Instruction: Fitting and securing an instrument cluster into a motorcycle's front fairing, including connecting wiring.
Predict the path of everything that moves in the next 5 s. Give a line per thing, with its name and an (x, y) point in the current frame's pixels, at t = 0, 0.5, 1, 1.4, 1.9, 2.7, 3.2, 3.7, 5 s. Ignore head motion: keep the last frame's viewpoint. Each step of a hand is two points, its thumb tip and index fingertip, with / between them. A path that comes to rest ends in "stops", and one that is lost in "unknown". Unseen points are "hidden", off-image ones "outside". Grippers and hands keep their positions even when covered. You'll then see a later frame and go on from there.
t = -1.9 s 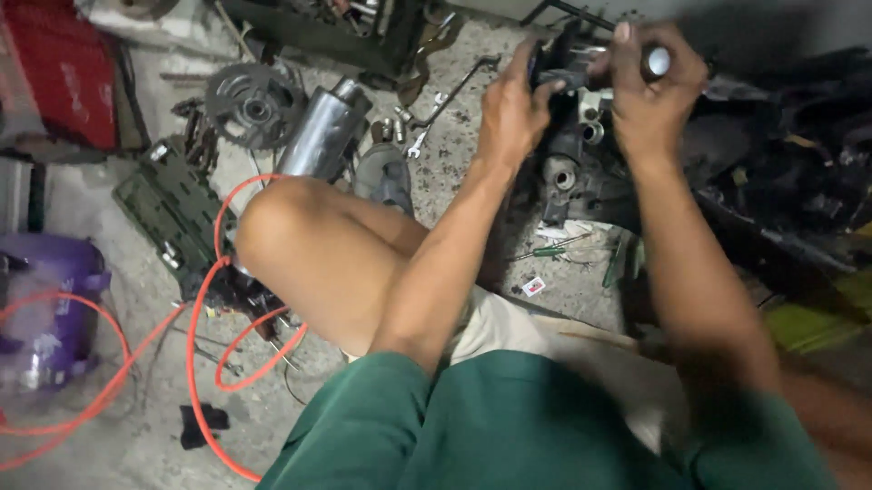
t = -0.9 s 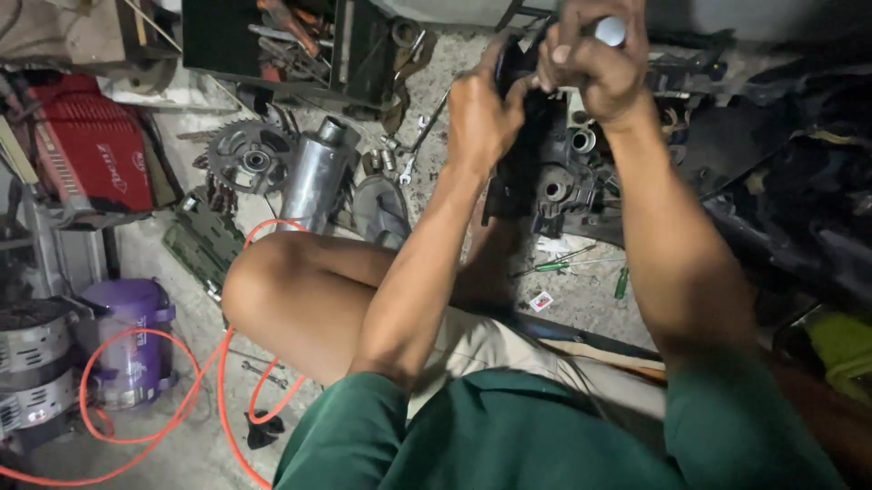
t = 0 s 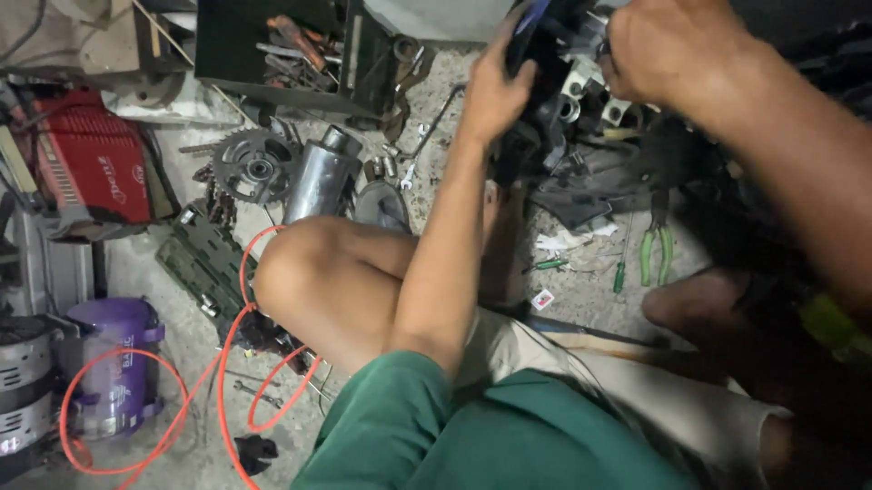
black motorcycle front fairing with instrument cluster: (579, 102) (571, 91) (563, 81) (548, 84) (551, 80) (546, 75) (561, 83) stops
large dark-handled screwdriver with metal cap: (606, 41) (572, 15) (542, 10) (555, 15) outside outside (598, 0) (580, 17) outside
left hand: (524, 73)/(517, 11) (498, 102)/(493, 44) (488, 95)/(484, 45) (480, 96)/(483, 41) (485, 100)/(481, 42) (487, 89)/(473, 35) (503, 97)/(497, 46) (493, 100)/(486, 43) (494, 98)/(483, 48)
right hand: (623, 67)/(654, 56) (601, 38)/(611, 50) (541, 49)/(570, 37) (563, 46)/(594, 31) (569, 33)/(597, 26) (565, 41)/(587, 31) (602, 54)/(625, 32) (576, 64)/(609, 62) (558, 43)/(590, 61)

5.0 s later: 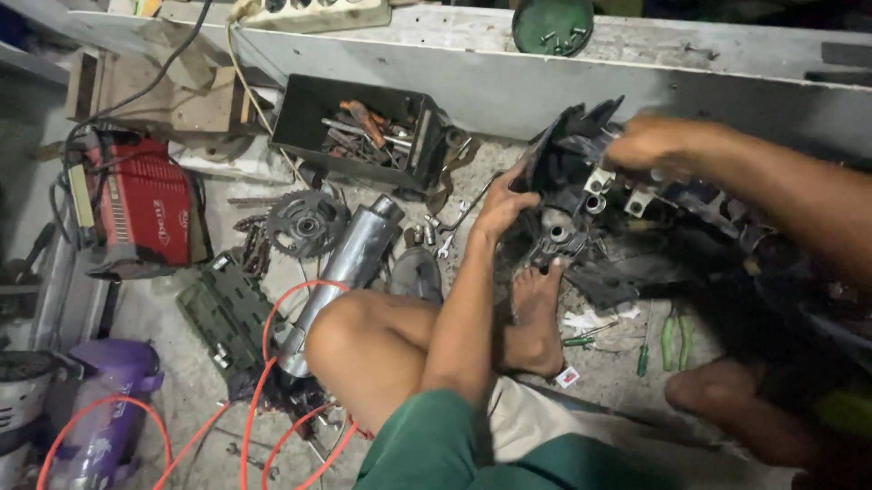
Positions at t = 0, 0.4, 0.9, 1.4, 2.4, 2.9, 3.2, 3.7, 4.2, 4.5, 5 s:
black motorcycle front fairing with instrument cluster: (597, 199) (599, 200) (598, 203) (623, 214) (623, 217) (621, 209) (605, 207) (599, 205) (588, 200) (581, 199) (581, 195)
large dark-handled screwdriver with metal cap: (613, 133) (620, 140) (612, 145) (658, 347) (674, 349) (682, 350) (682, 350) hidden hidden hidden hidden
long green-handled screwdriver: (583, 339) (583, 339) (583, 339) (583, 339) hidden hidden hidden (657, 362) (615, 171) (598, 158) (604, 159)
left hand: (539, 203)/(531, 163) (535, 210)/(537, 164) (536, 195)/(532, 164) (544, 195)/(535, 168) (549, 200)/(541, 168) (528, 196)/(530, 180) (517, 192)/(516, 173) (517, 193)/(516, 169) (523, 189)/(514, 169) (531, 188)/(524, 161) (528, 181)/(519, 168)
right hand: (604, 168)/(629, 184) (634, 177)/(653, 175) (618, 189)/(627, 196) (666, 364)/(678, 345) (672, 373)/(647, 351) (702, 363)/(706, 366) (667, 354)/(668, 353) (673, 379)/(687, 379) (597, 176)/(609, 159) (591, 160)/(597, 151) (595, 159)/(597, 152)

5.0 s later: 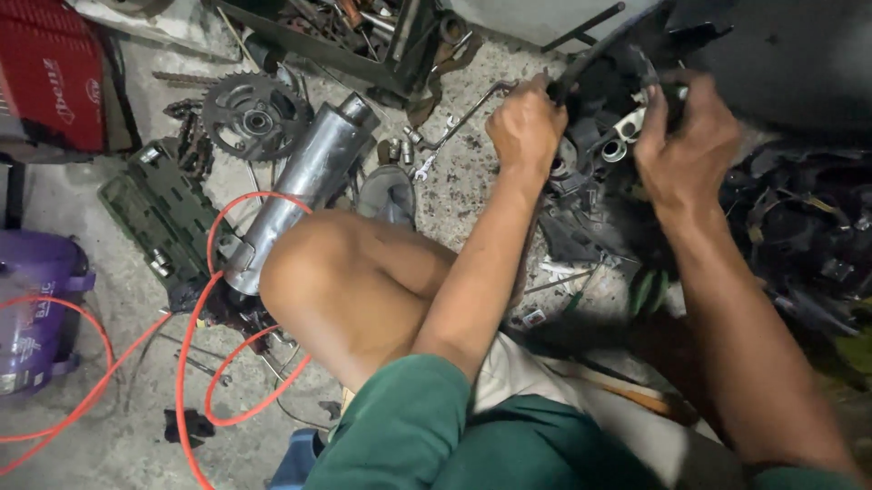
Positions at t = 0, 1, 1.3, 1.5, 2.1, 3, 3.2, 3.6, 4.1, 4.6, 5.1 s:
black motorcycle front fairing with instrument cluster: (613, 133) (617, 130) (619, 130) (618, 131) (627, 135) (633, 150) (642, 158) (654, 150) (657, 157) stops
long green-handled screwdriver: (670, 95) (681, 100) (683, 95) (679, 90) (675, 74) (687, 156) (675, 330) (648, 286) (645, 292) (631, 289) (629, 286)
left hand: (552, 104)/(545, 85) (556, 96)/(536, 94) (554, 105)/(536, 99) (554, 108)/(537, 102) (559, 108)/(547, 91) (560, 115)/(544, 87) (553, 116)/(545, 91) (556, 116)/(549, 92) (562, 105)/(538, 93) stops
right hand: (660, 93)/(665, 84) (667, 100)/(675, 95) (670, 92)/(691, 91) (674, 91)/(702, 106) (680, 112)/(706, 98) (677, 196)/(704, 185) (690, 355)/(674, 336) (679, 312)/(689, 297) (668, 314)/(697, 293) (660, 314)/(675, 298) (669, 313)/(674, 288)

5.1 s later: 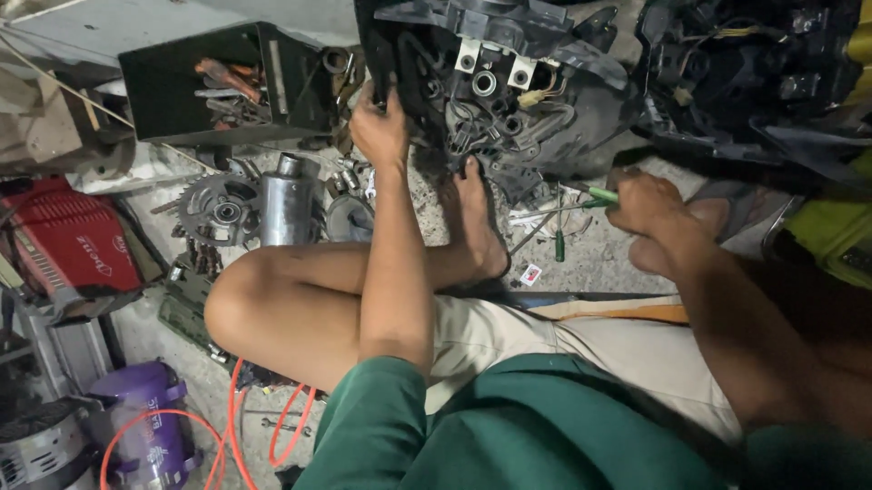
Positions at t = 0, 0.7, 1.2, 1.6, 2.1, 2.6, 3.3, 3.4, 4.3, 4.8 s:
black motorcycle front fairing with instrument cluster: (501, 82) (498, 83) (493, 83) (487, 88) (478, 86) (488, 79) stops
large dark-handled screwdriver with metal cap: hidden hidden hidden (600, 211) (548, 181) (537, 127) (534, 123) (529, 131) (567, 92) (583, 147)
left hand: (392, 93)/(374, 87) (392, 89)/(381, 93) (395, 100)/(390, 88) (393, 134)/(387, 127) (395, 133)/(391, 127) (396, 100)/(313, 86) (426, 99)/(394, 77) (407, 94)/(397, 81) (440, 110)/(476, 101) (446, 123)/(484, 120)
right hand: (622, 213)/(618, 187) (606, 167)/(610, 160) (597, 187)/(616, 180) (605, 272)/(616, 259) (578, 213)/(598, 175) (558, 154)/(569, 131) (553, 152)/(558, 121) (544, 158)/(544, 126) (601, 106)/(600, 73) (620, 174)/(602, 134)

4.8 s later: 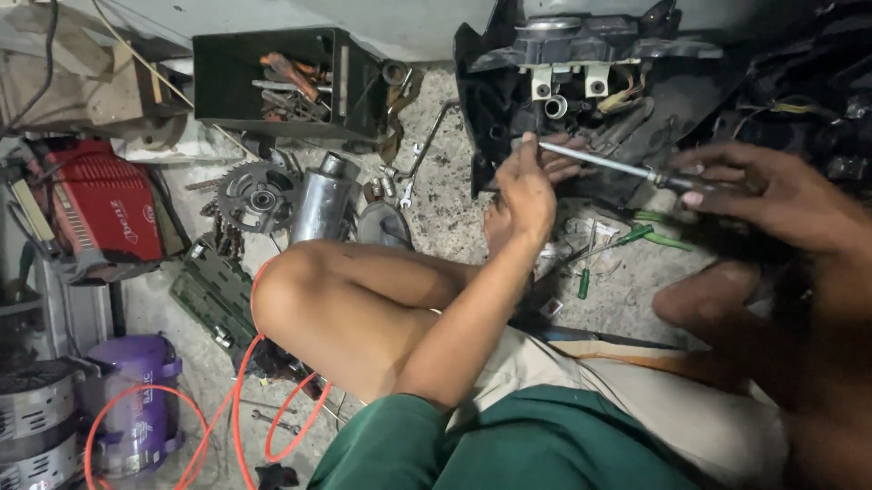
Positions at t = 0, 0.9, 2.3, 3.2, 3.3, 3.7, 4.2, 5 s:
black motorcycle front fairing with instrument cluster: (572, 101) (555, 118) (538, 116) (529, 121) (526, 121) (523, 124) (524, 129) (535, 124)
large dark-handled screwdriver with metal cap: (661, 178) (585, 105) (510, 80) (505, 62) (505, 59) (505, 48) (512, 56) (521, 69)
left hand: (525, 137)/(561, 139) (452, 98)/(444, 78) (454, 79)/(445, 67) (454, 79)/(436, 63) (451, 79)/(437, 66) (449, 80)/(434, 68) (451, 83)/(438, 73) (450, 85)/(445, 86)
right hand: (699, 210)/(681, 168) (575, 124)/(596, 77) (513, 91)/(501, 58) (503, 75)/(493, 41) (521, 79)/(498, 35) (489, 66)/(503, 28) (533, 79)/(508, 36) (532, 85)/(519, 44)

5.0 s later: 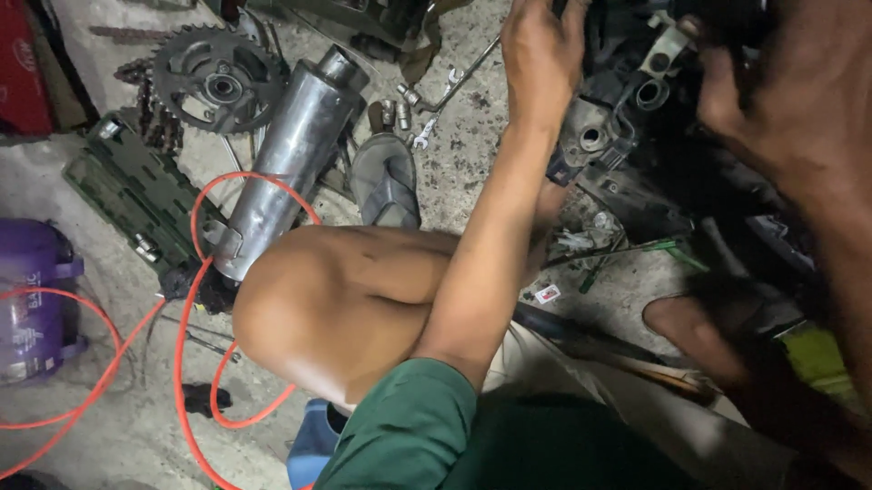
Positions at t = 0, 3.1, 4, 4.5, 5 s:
black motorcycle front fairing with instrument cluster: (654, 90) (657, 59) (666, 63) (665, 54) (670, 60)
large dark-handled screwdriver with metal cap: (729, 20) outside (731, 13) hidden hidden
right hand: (724, 50)/outside outside (722, 91)/(710, 48) (726, 16)/(740, 12) (734, 89)/outside

